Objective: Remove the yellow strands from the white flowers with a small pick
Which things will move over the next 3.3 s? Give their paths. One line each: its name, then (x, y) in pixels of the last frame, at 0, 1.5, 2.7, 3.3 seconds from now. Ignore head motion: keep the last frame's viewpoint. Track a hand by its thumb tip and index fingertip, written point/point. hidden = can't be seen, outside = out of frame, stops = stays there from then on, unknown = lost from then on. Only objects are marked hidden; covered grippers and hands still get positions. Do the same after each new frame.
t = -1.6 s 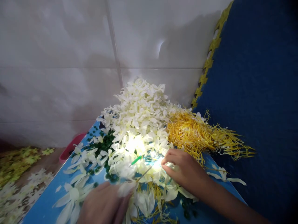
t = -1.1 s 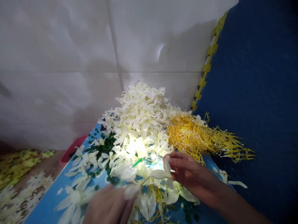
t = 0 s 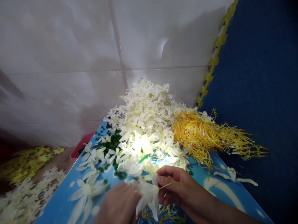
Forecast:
white artificial flower on a thin stem: (143, 198) (143, 202) (143, 209) (107, 160)
left hand: (139, 205)/(143, 206) (142, 212)/(143, 216) (137, 210)/outside (108, 169)/(108, 183)
right hand: (155, 179)/(155, 183) (150, 203)/(148, 195) (150, 216)/(148, 206) (157, 150)/(151, 153)

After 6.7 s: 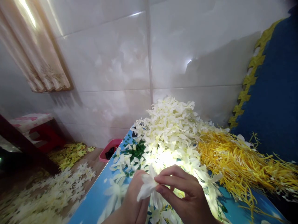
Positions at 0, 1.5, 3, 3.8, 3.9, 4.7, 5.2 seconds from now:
white artificial flower on a thin stem: (149, 185) (151, 184) (131, 152) (134, 153) (135, 154) (147, 167) (150, 167)
small flower spacer bead: hidden hidden hidden (184, 177) (182, 178) (170, 154) (165, 159)
left hand: (149, 201)/(155, 192) (152, 194)/(159, 190) (133, 157)/(134, 158) (135, 160)/(135, 160) (136, 161)/(136, 162) (140, 174)/(148, 168) (141, 177)/(151, 170)
right hand: (157, 186)/(154, 182) (159, 184)/(156, 183) (170, 192)/(165, 179) (190, 179)/(185, 183) (189, 182)/(184, 185) (173, 155)/(173, 150) (169, 163)/(169, 157)

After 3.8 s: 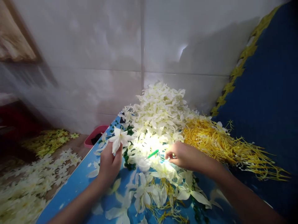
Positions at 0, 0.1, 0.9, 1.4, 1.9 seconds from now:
white artificial flower on a thin stem: (120, 138) (121, 139) (133, 150) (136, 151) (138, 153)
small flower spacer bead: (168, 158) (166, 159) (157, 137) (151, 142) hidden
left hand: (121, 144)/(122, 145) (122, 145)/(122, 146) (125, 157)/(134, 151) (126, 160)/(137, 153) (128, 162)/(137, 161)
right hand: (173, 159)/(168, 163) (172, 162)/(167, 164) (160, 138)/(160, 134) (155, 146)/(156, 140) (148, 154)/(147, 141)

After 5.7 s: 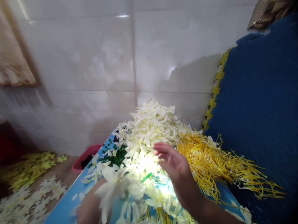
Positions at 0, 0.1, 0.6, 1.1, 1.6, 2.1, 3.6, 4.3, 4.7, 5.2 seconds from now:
white artificial flower on a thin stem: (113, 185) (117, 179) (122, 173) (126, 177) (124, 183) (125, 188) (123, 195) (121, 187) (124, 183) (125, 181)
white petal layer: hidden hidden (161, 146) (140, 169) (135, 185) hidden hidden hidden hidden hidden
left hand: (111, 197)/(113, 189) (111, 188)/(115, 182) (113, 180)/(122, 174) (118, 186)/(125, 188) (117, 189)/(123, 194) (118, 196)/(124, 204) (122, 209)/(130, 198) (118, 197)/(126, 190) (117, 188)/(126, 191) (117, 188)/(126, 187)
right hand: (160, 162)/(151, 150) (166, 150)/(158, 144) (167, 142)/(165, 140) (155, 171)/(147, 169) (147, 195)/(145, 185) (135, 187)/(130, 185) (134, 194)/(128, 190) (149, 168)/(142, 161) (162, 153)/(158, 155) (165, 147)/(162, 143)

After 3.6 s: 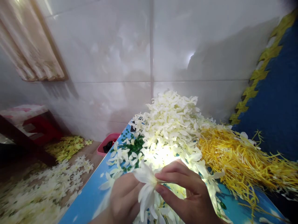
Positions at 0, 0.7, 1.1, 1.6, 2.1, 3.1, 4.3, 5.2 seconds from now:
white artificial flower on a thin stem: (148, 183) (145, 175) (147, 172) (147, 169) (146, 168) (139, 164) (148, 174) (147, 177)
white petal layer: hidden hidden hidden (181, 141) (164, 158) (157, 156) hidden hidden
left hand: (147, 196)/(154, 186) (142, 184)/(150, 179) (141, 175)/(149, 179) (140, 175)/(149, 175) (141, 173)/(148, 175) (133, 171)/(141, 175) (144, 184)/(154, 176) (145, 187)/(152, 183)
right hand: (159, 184)/(155, 180) (173, 160)/(165, 153) (182, 146)/(177, 148) (186, 140)/(182, 136) (178, 151)/(183, 150) (171, 156)/(174, 158) (159, 178)/(155, 173) (157, 179)/(152, 176)

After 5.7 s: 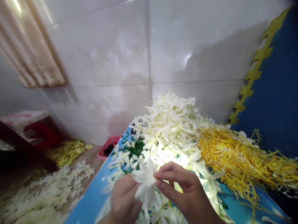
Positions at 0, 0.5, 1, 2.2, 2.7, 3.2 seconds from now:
left hand: (145, 190)/(150, 194) (145, 188)/(152, 193) (146, 189)/(154, 189) (147, 190)/(154, 187) unknown

